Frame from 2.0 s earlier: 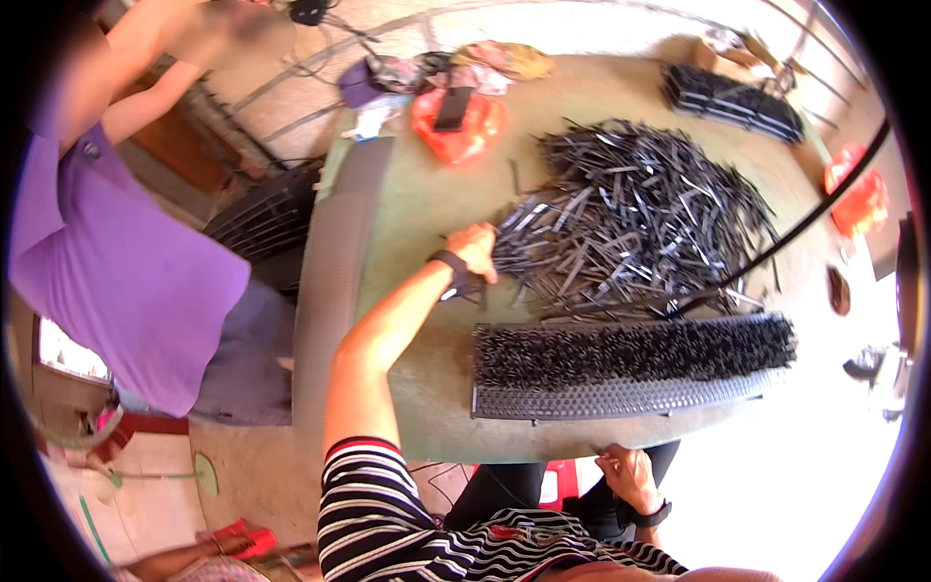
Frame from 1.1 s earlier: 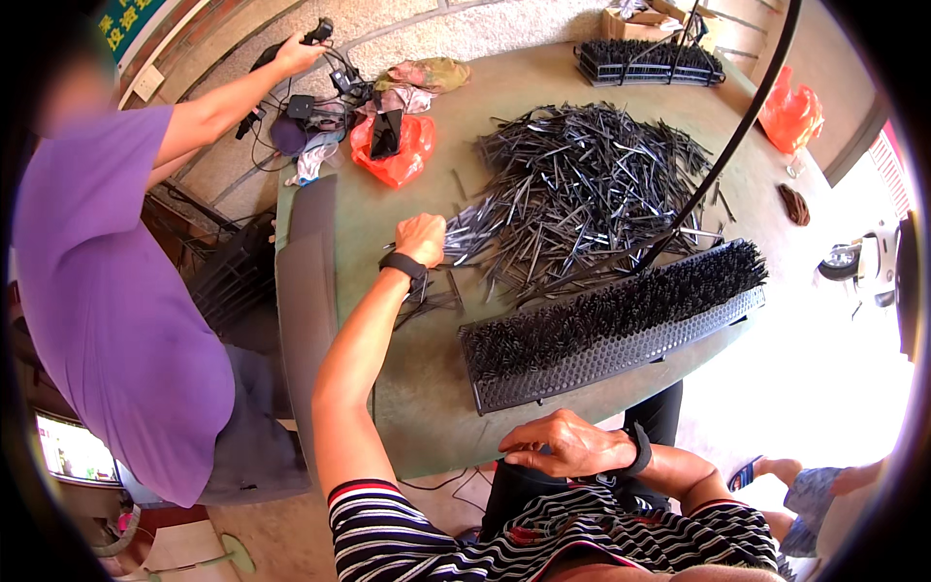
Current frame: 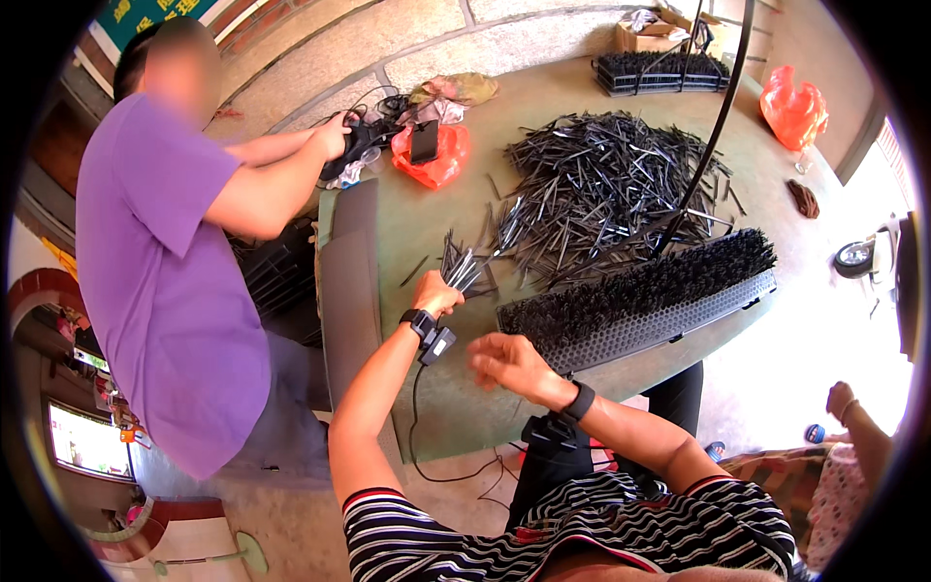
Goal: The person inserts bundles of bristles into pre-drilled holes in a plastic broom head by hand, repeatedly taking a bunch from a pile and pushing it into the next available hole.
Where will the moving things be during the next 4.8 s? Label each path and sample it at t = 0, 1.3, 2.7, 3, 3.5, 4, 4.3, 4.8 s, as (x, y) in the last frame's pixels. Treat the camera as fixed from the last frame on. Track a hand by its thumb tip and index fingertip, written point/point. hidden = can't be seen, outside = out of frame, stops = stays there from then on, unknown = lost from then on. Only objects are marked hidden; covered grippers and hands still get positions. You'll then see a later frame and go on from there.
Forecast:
bundle of black bristles: (460, 271) (440, 321) (444, 326) (445, 314) (448, 321) (425, 306) (426, 296) (437, 298)
left hand: (459, 299)/(450, 291) (464, 326)/(419, 309) (464, 327)/(414, 303) (469, 320)/(418, 296) (456, 325)/(421, 292) (429, 292)/(389, 283) (431, 280)/(389, 266) (432, 274)/(387, 262)
right hand: (475, 360)/(469, 351) (428, 339)/(447, 308) (451, 289)/(444, 298) (448, 302)/(449, 308) (466, 266)/(464, 273) (444, 333)/(460, 257) (433, 323)/(436, 308) (435, 325)/(439, 323)

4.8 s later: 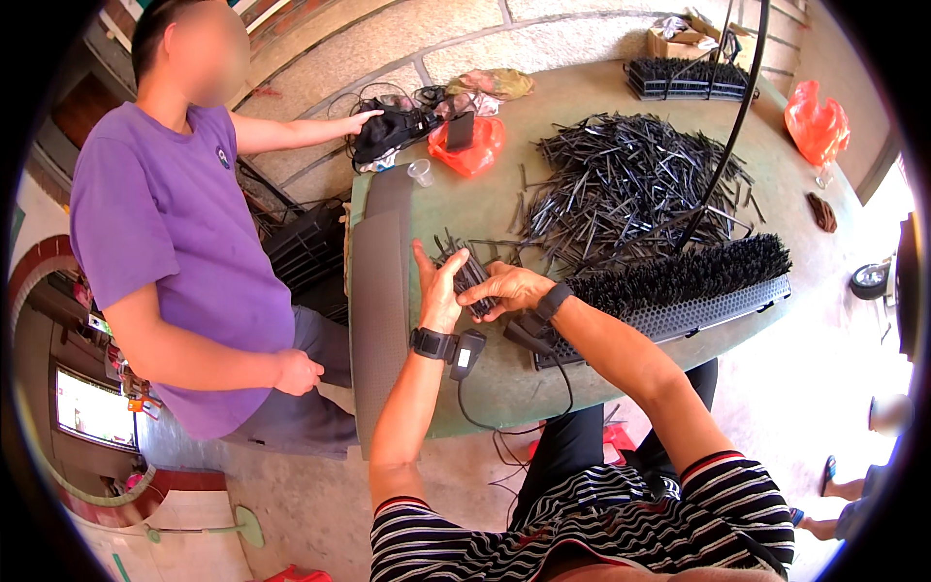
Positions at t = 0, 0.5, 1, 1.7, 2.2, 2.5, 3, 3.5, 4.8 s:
bundle of black bristles: (467, 276) (463, 260) (436, 252) (488, 376) (511, 422) (484, 425) (492, 392) (529, 383) (502, 383)
single black bristle: hidden hidden hidden hidden hidden hidden hidden (617, 405) (541, 322)
left hand: (464, 253)/(419, 240) (469, 260)/(486, 256) (461, 252)/(444, 230) (508, 394)/(517, 367) (532, 432)/(531, 415) (502, 433)/(502, 415) (509, 394)/(507, 386) (551, 390)/(547, 380) (526, 390)/(523, 378)
right hand: (464, 301)/(467, 300) (464, 290)/(465, 273) (490, 244)/(468, 259) (510, 302)/(490, 304) (546, 389)/(538, 383) (584, 396)/(584, 386) (572, 370)/(573, 359) (621, 385)/(616, 375) (541, 318)/(541, 315)

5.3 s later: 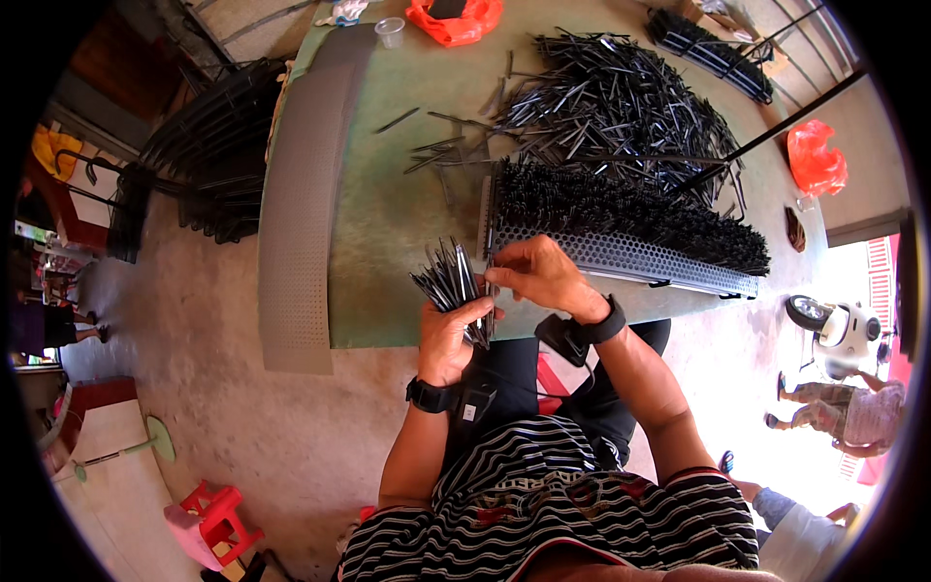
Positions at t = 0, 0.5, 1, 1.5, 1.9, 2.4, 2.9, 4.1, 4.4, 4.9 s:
single black bristle: hidden hidden hidden hidden hidden (495, 288) (529, 242) hidden hidden hidden
right hand: (494, 275)/(499, 277) (510, 266)/(508, 273) (522, 264)/(514, 252) (510, 274)/(505, 264) (529, 267)/(522, 261) (518, 318)/(512, 298) (549, 232)/(551, 218) (525, 284)/(523, 272) (526, 219)/(531, 214) (507, 230)/(506, 221)

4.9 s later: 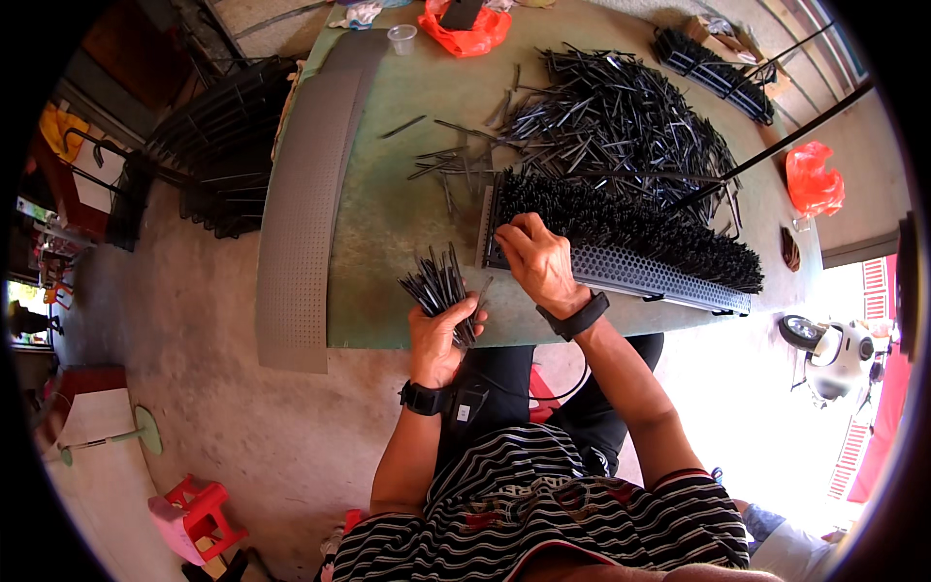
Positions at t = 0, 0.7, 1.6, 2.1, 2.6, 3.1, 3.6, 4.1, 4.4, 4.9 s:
bundle of black bristles: (441, 291) (461, 290) (460, 299) (477, 306) (469, 301) (466, 303) (462, 296) (471, 299) (455, 297) (445, 297)
single black bristle: hidden hidden hidden hidden hidden hidden hidden (503, 294) (521, 264) hidden
left hand: (472, 300)/(463, 286) (489, 300)/(484, 292) (490, 314)/(486, 306) (499, 316)/(498, 309) (487, 308)/(493, 296) (493, 324)/(491, 305) (484, 304)/(483, 294) (499, 314)/(494, 307) (482, 310)/(480, 306) (474, 308)/(471, 308)
right hand: (506, 238)/(505, 230) (546, 225)/(558, 219) (517, 235)/(523, 229) (500, 276)/(501, 277) (517, 272)/(516, 275) (533, 267)/(532, 271) (498, 354)/(493, 334) (510, 281)/(507, 281) (541, 247)/(548, 236) (525, 235)/(527, 229)

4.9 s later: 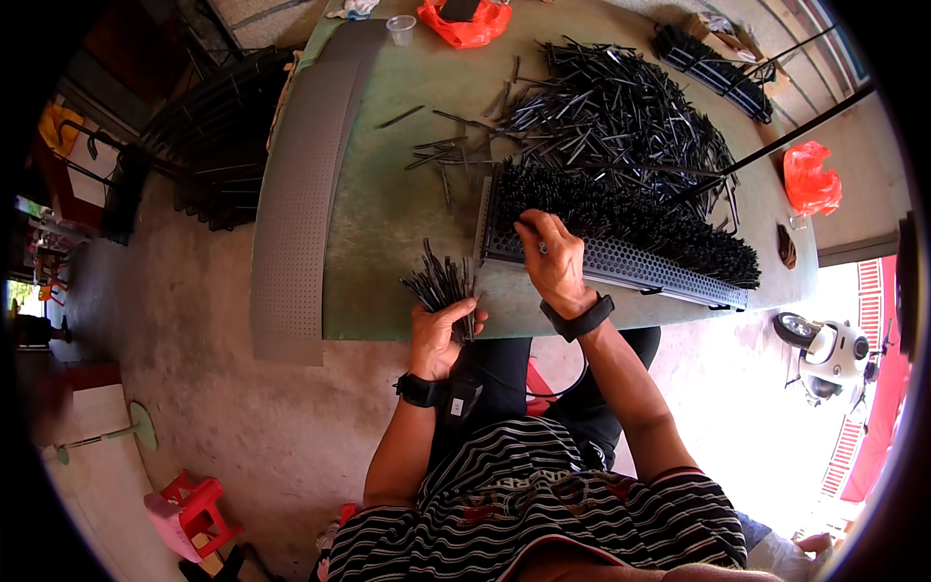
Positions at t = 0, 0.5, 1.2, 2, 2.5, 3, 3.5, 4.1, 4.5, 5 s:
bundle of black bristles: (444, 288) (457, 289) (446, 288) (448, 286) (466, 287) (458, 287) (465, 289) (474, 288) (464, 287) (463, 289)
single black bristle: hidden hidden hidden hidden (514, 285) (547, 226) hidden hidden hidden hidden
left hand: (472, 300)/(469, 299) (486, 301)/(483, 295) (477, 300)/(474, 296) (478, 298)/(475, 291) (500, 294)/(495, 287) (490, 295)/(486, 286) (501, 298)/(494, 287) (508, 296)/(500, 285) (496, 294)/(490, 281) (495, 297)/(489, 288)
right hand: (525, 226)/(527, 220) (509, 255)/(509, 251) (505, 230)/(510, 223) (525, 231)/(525, 220) (524, 259)/(522, 257) (540, 220)/(548, 215) (530, 216)/(534, 212) (515, 279)/(515, 285) (565, 222)/(576, 207) (544, 223)/(547, 214)

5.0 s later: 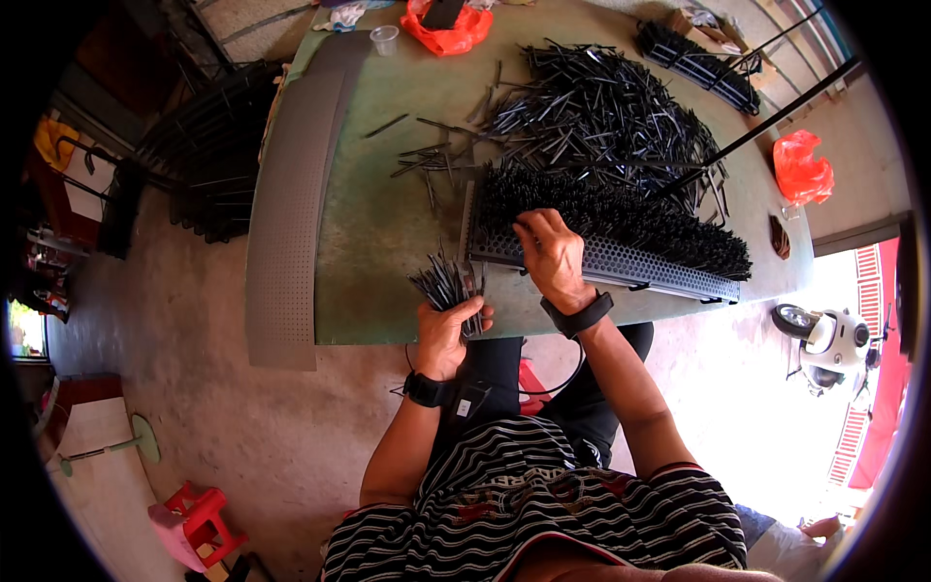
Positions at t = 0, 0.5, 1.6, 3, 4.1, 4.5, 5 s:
bundle of black bristles: (448, 291) (457, 291) (471, 292) (457, 295) (464, 297) (483, 305) (470, 305)
single black bristle: hidden hidden hidden hidden hidden (499, 279) (543, 224)
left hand: (480, 298)/(474, 290) (489, 299)/(484, 286) (502, 304)/(496, 294) (489, 305)/(487, 294) (497, 309)/(494, 296) (512, 323)/(512, 309) (496, 315)/(496, 305)
right hand: (525, 224)/(527, 215) (551, 230)/(554, 218) (504, 279)/(506, 276) (540, 226)/(543, 214) (551, 229)/(553, 220) (505, 255)/(506, 254) (551, 218)/(550, 207)

